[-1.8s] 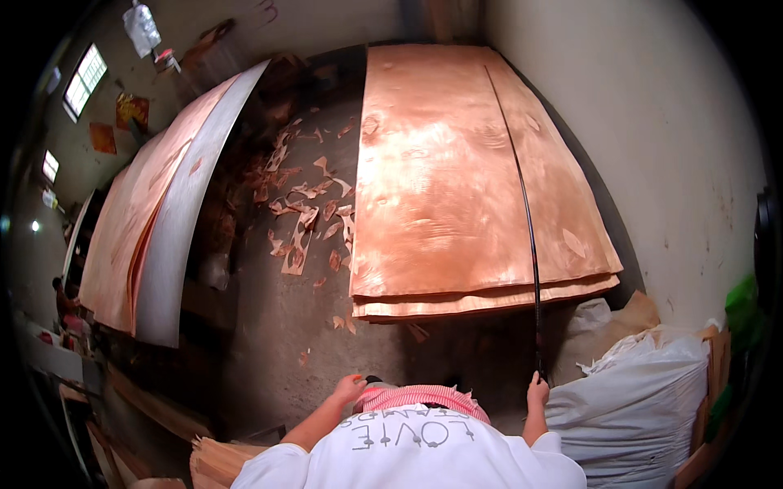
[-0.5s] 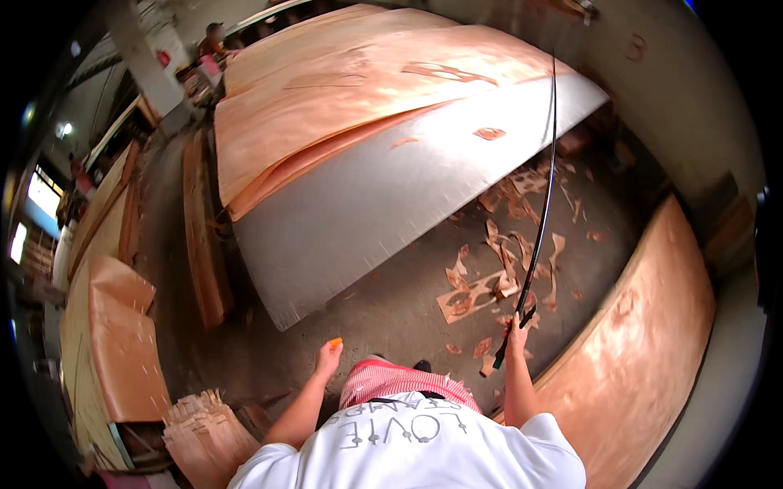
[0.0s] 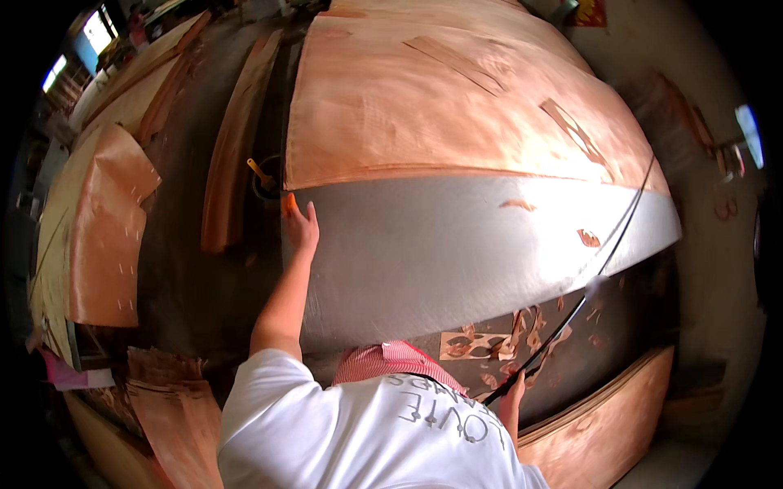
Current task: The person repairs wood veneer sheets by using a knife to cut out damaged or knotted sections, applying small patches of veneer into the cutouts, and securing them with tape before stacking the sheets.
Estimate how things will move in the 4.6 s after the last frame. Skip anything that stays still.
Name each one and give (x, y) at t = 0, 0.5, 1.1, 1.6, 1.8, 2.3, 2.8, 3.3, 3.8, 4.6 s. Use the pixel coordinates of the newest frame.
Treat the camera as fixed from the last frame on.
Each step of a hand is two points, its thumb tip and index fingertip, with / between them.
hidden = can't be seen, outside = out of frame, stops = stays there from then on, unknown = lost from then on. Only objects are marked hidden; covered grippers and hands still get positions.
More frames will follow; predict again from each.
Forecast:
long black rod: (593, 287) (596, 229) (589, 223) (589, 233) (586, 233) (573, 219) (523, 187) (551, 133) stops
large veneer sheet: (453, 116) (428, 104) (423, 108) (428, 112) (437, 118) (431, 173) (456, 167) (456, 167) (456, 167) (558, 151)
black-handled knife: (530, 373) (530, 343) (527, 332) (528, 335) (527, 329) (478, 311) (484, 293) (663, 439) (685, 434) (656, 316)
left hand: (311, 205)/(294, 195) (309, 166)/(291, 161) (294, 144)/(281, 139) (294, 135)/(290, 139) (286, 160)/(284, 166) (314, 325)/(306, 335) (368, 255)/(365, 258) (471, 283)/(469, 275) (552, 308)/(551, 302) (596, 219)/(595, 197)
right hand: (525, 369)/(515, 371) (524, 343)/(511, 346) (518, 330)/(507, 334) (517, 334)/(509, 335) (517, 328)/(507, 330) (491, 297)/(477, 296) (464, 295)/(461, 286) (677, 467)/(675, 477) (695, 451)/(696, 455) (656, 310)/(654, 306)

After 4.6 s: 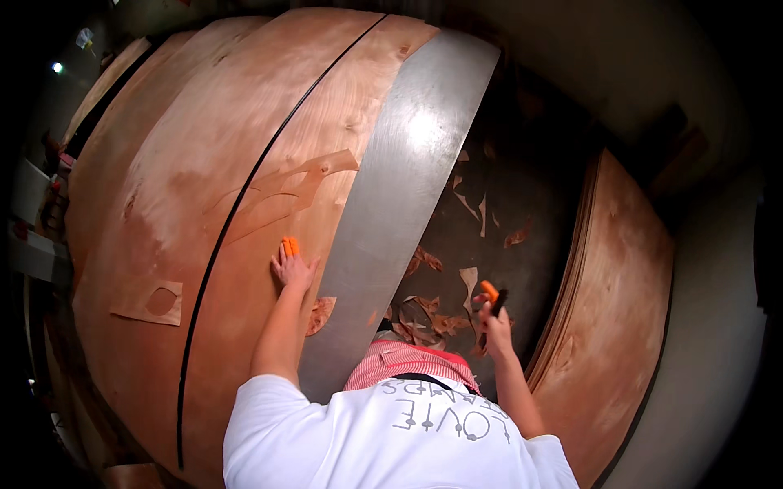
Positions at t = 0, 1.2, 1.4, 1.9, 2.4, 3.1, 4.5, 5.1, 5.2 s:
long black rod: (245, 189) (282, 237) (242, 215) (383, 39) stops
large veneer sheet: (239, 220) (369, 131) stops
black-handled knife: (497, 306) (456, 269) (457, 269) (468, 274) (488, 213) (519, 165) (438, 85) (443, 92) (444, 92)
veneer scrap with leaf-shaped holes: (288, 193) (288, 193) (288, 193) (323, 258) (370, 186) (324, 90) (417, 109) hidden hidden
left hand: (315, 258)/(290, 240) (235, 307)/(232, 301) (228, 280)/(218, 272) (269, 296)/(268, 285) (361, 182)/(366, 187) (325, 74)/(323, 79) (450, 106)/(435, 103) unknown
right hand: (486, 302)/(482, 291) (448, 272)/(440, 273) (448, 273)/(442, 273) (459, 278)/(452, 276) (485, 216)/(479, 215) (515, 167)/(510, 168) (441, 91)/(447, 93) (447, 94)/(449, 96) (447, 94)/(449, 96)

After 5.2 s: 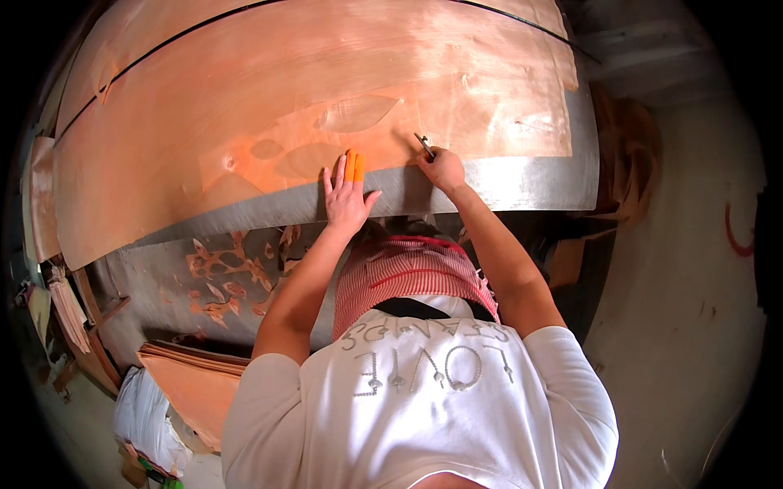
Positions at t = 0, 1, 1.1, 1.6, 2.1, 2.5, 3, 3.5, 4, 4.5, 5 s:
black-handled knife: (427, 149) (379, 163) (377, 163) (408, 166) (402, 150) (435, 194) (401, 169) (409, 168) (434, 165) (417, 150) (420, 160)
veneer scrap with leaf-shaped holes: hidden (303, 148) (303, 148) (303, 148) (303, 148) (303, 148) (298, 147) (240, 157) hidden hidden hidden
right hand: (421, 159)/(427, 162) (395, 188)/(390, 165) (393, 189)/(387, 167) (433, 183)/(413, 167) (427, 158)/(423, 152) (441, 216)/(446, 186) (408, 183)/(406, 160) (407, 181)/(411, 160) (422, 158)/(423, 148) (408, 140)/(404, 134) (409, 148)/(406, 141)

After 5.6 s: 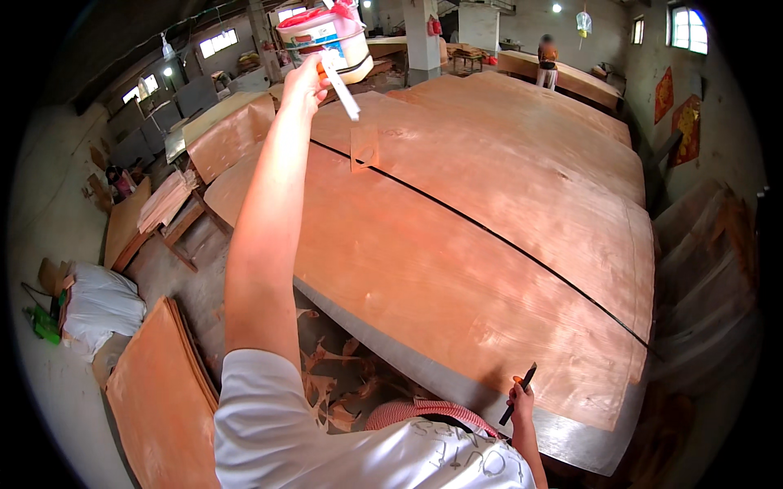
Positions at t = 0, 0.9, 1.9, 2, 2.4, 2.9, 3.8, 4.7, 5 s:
black-handled knife: (520, 391) (523, 407) (478, 357) (490, 370) (500, 405) (507, 413) (503, 378) (542, 391) (543, 393)
white tape strip: (341, 89) (251, 173) (461, 339) (478, 355) (485, 400) (493, 413) (487, 377) (527, 386) (529, 385)
left hand: (322, 55)/(329, 63) (244, 175)/(249, 178) (447, 317)/(458, 326) (463, 335)/(475, 343) (477, 374)/(488, 383) (473, 391)/(481, 372) (478, 399)/(485, 374) (484, 401)/(492, 375) (486, 410)/(499, 384)
right hand: (517, 384)/(515, 379) (517, 399)/(515, 395) (464, 360)/(468, 351) (473, 373)/(474, 369) (486, 406)/(486, 401) (497, 419)/(495, 420) (492, 384)/(492, 390) (532, 390)/(529, 392) (534, 391)/(530, 391)

